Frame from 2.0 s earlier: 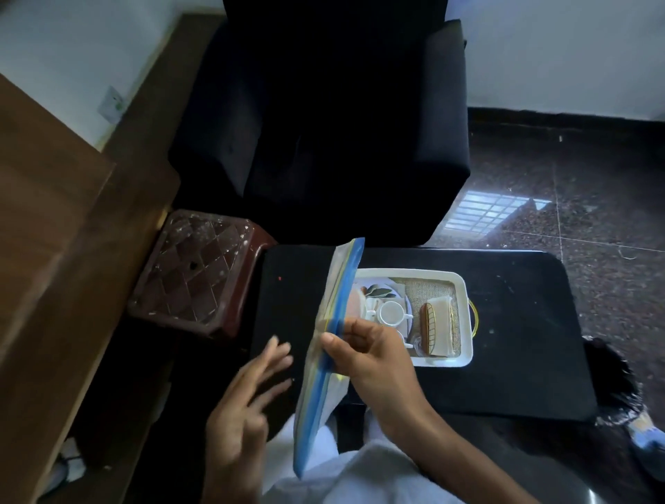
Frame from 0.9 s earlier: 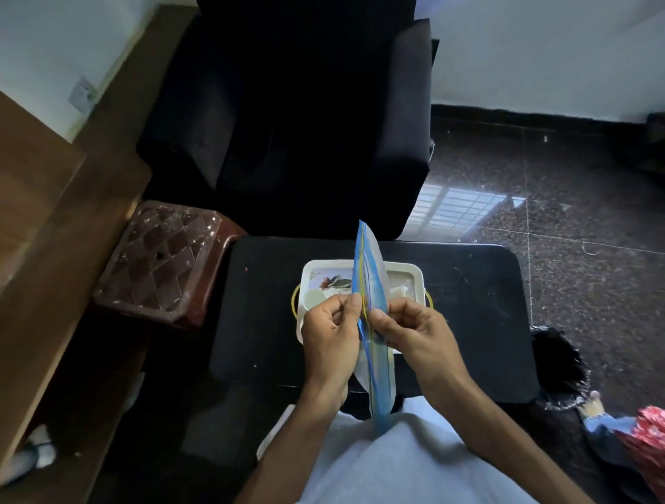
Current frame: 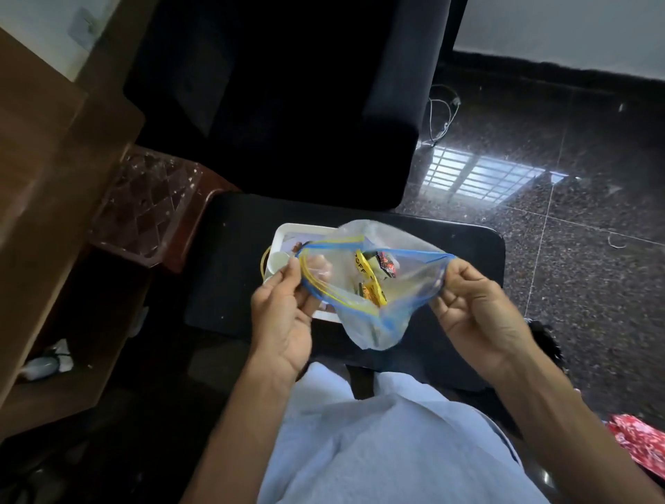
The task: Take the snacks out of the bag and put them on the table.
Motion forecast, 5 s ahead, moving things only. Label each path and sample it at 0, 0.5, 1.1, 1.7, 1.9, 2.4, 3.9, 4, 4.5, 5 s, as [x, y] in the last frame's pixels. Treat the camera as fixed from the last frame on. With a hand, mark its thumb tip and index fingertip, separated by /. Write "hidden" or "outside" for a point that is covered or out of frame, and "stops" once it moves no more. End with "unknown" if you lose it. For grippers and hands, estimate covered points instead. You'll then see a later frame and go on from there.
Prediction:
clear zip bag with blue seal: [374, 281] [360, 284] [365, 297] [345, 309] [327, 315] [311, 311] [326, 336] [327, 336] [317, 340] [312, 335]
green snack packet: hidden [372, 302] [342, 336] [400, 274] [420, 253] [468, 202] [436, 299] stops
yellow Zoff soya chunks packet: [369, 276] [382, 267] [364, 272] [361, 289] [345, 342] [318, 307] [319, 335] [314, 344] [313, 350] [309, 349]
brown Haldiram's mixture packet: [386, 264] [383, 263] [381, 262] [373, 290] [362, 288] [337, 286] [336, 285] [334, 289] [322, 299] hidden
left hand: [299, 261]/[315, 261] [323, 251]/[340, 257] [319, 275]/[347, 263] [295, 284]/[320, 268] [287, 282]/[313, 267] [261, 286]/[283, 268] [286, 308]/[308, 291] [288, 312]/[308, 292] [273, 315]/[295, 297] [268, 311]/[291, 297]
right hand: [434, 274]/[449, 274] [398, 265]/[400, 261] [355, 330]/[329, 317] [329, 317]/[325, 324] [333, 307]/[331, 316] [499, 212]/[484, 196] [333, 328]/[309, 330] [323, 328]/[309, 326] [300, 331]/[301, 329] [299, 318]/[303, 319]

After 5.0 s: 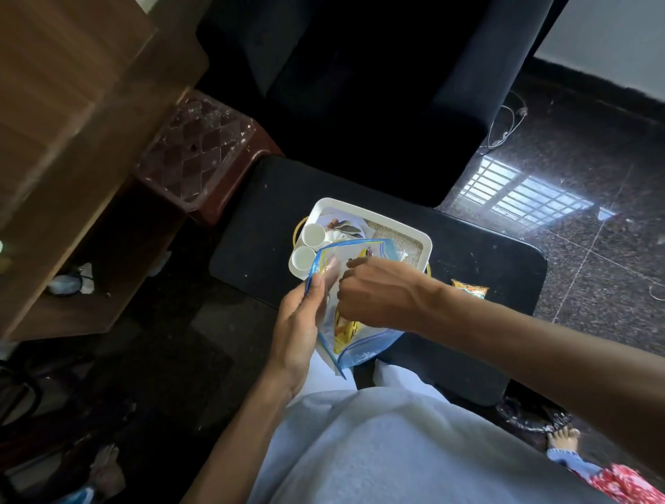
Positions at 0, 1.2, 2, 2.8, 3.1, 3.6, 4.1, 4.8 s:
clear zip bag with blue seal: [355, 307] [367, 306] [337, 294] [286, 288] [286, 285] [279, 278] [315, 301] [349, 329]
yellow Zoff soya chunks packet: [347, 320] [482, 268] [473, 279] stops
brown Haldiram's mixture packet: hidden [377, 258] [355, 261] [330, 294] [324, 303] [287, 296] [343, 258] [469, 302]
left hand: [319, 273]/[341, 265] [311, 285]/[345, 261] [300, 263]/[320, 252] [258, 251]/[285, 250] [249, 250]/[278, 244] [247, 249]/[274, 243] [276, 262]/[301, 263] [305, 312]/[329, 299]
right hand: [346, 288]/[347, 290] [494, 270]/[497, 278] [475, 267]/[476, 264] [314, 281]/[306, 260] [308, 273]/[311, 269] [279, 262]/[275, 266] [378, 242]/[361, 232] [483, 297]/[480, 304]

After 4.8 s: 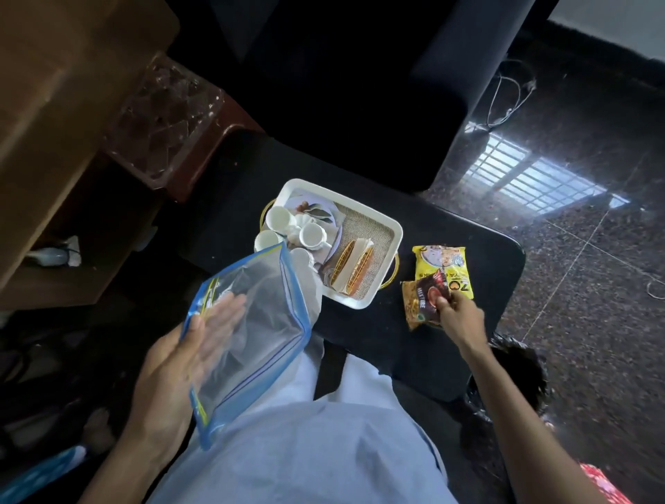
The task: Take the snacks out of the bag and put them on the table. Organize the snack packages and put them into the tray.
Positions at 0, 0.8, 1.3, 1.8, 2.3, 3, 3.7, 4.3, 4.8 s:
clear zip bag with blue seal: [255, 333] [253, 349] [233, 353] [205, 319] [285, 323] [509, 402] [516, 382] [495, 367] [492, 373]
brown Haldiram's mixture packet: [426, 299] [407, 307] stops
left hand: [200, 314]/[236, 299] [202, 334]/[234, 315] [184, 336]/[224, 319] [134, 292]/[181, 289] [281, 324]/[279, 309] [489, 387]/[487, 354] [510, 378]/[516, 369] [495, 369]/[503, 366] [441, 329]/[452, 326]
right hand: [439, 294]/[436, 302] [424, 313]/[428, 309] [314, 338]/[331, 267] [260, 302]/[251, 273] [281, 335]/[273, 332] [488, 399]/[526, 387] [510, 384]/[526, 378] [491, 373]/[514, 378] [510, 360]/[525, 354]

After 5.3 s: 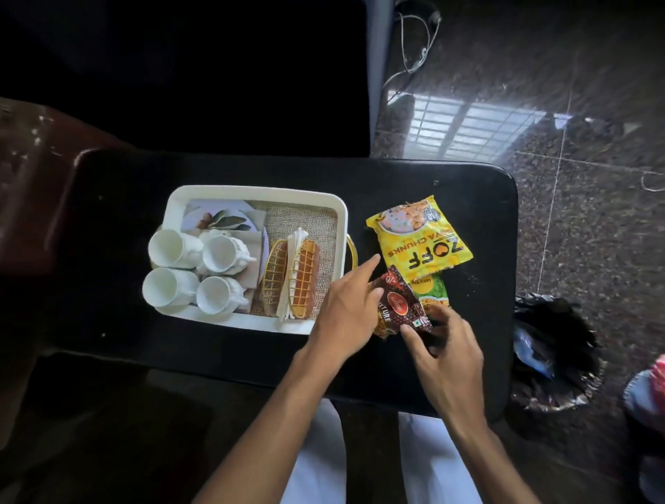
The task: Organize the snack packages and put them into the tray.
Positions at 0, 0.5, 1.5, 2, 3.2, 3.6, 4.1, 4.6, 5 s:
yellow Zoff soya chunks packet: [419, 238] [419, 238] [419, 238] [419, 238] [419, 238] [419, 238] [419, 238] [418, 238] [409, 224]
brown Haldiram's mixture packet: [399, 302] [387, 313] [246, 290] [205, 228] [198, 194] [192, 193] [186, 192] stops
left hand: [378, 284]/[374, 249] [367, 299]/[373, 278] [209, 294]/[204, 259] [157, 232]/[146, 214] [169, 191]/[173, 191] [150, 188]/[153, 180] [271, 179]/[280, 171] [392, 234]/[395, 228] [386, 227]/[388, 223]
right hand: [405, 327]/[426, 305] [395, 326]/[400, 316] [248, 290]/[254, 270] [178, 250]/[195, 215] [184, 194]/[207, 181] [188, 190]/[220, 175] [317, 191]/[343, 180] [438, 245]/[473, 234] [432, 211]/[439, 202]

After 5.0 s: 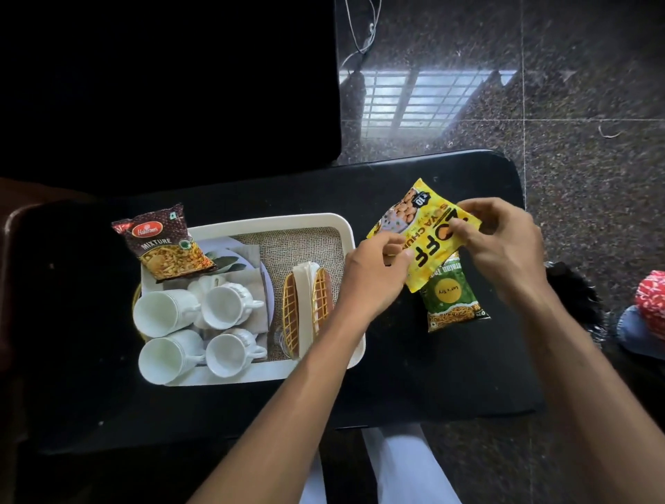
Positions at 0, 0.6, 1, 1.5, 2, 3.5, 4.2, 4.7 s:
green snack packet: [450, 293] [450, 293] [450, 293] [450, 293] [450, 293] [438, 284] [438, 285] [417, 255]
yellow Zoff soya chunks packet: [424, 233] [363, 211] [270, 193] [241, 211] [247, 219] [235, 223] stops
left hand: [407, 246]/[404, 238] [325, 220]/[324, 170] [217, 213]/[210, 194] [200, 228]/[191, 219] [202, 236]/[204, 228] [406, 285]/[401, 261] [424, 289]/[412, 272] [392, 269]/[365, 222]
right hand: [452, 219]/[457, 208] [347, 187]/[328, 164] [264, 203]/[315, 126] [228, 235]/[245, 207] [235, 240]/[258, 218] [428, 284]/[437, 262] [439, 296]/[457, 267] [408, 281]/[422, 223]

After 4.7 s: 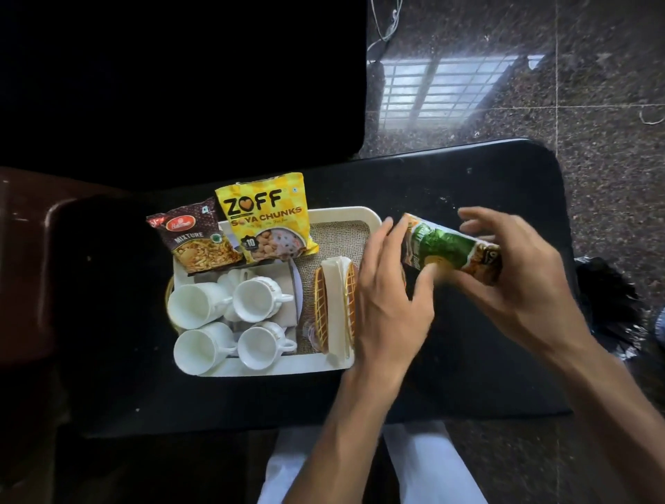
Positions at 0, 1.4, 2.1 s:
green snack packet: [450, 249] [350, 206] [346, 212]
left hand: [431, 263]/[402, 215] [319, 223]/[318, 206] [319, 228]/[314, 214]
right hand: [446, 276]/[463, 216] [340, 221]/[355, 203] [340, 220]/[359, 200]

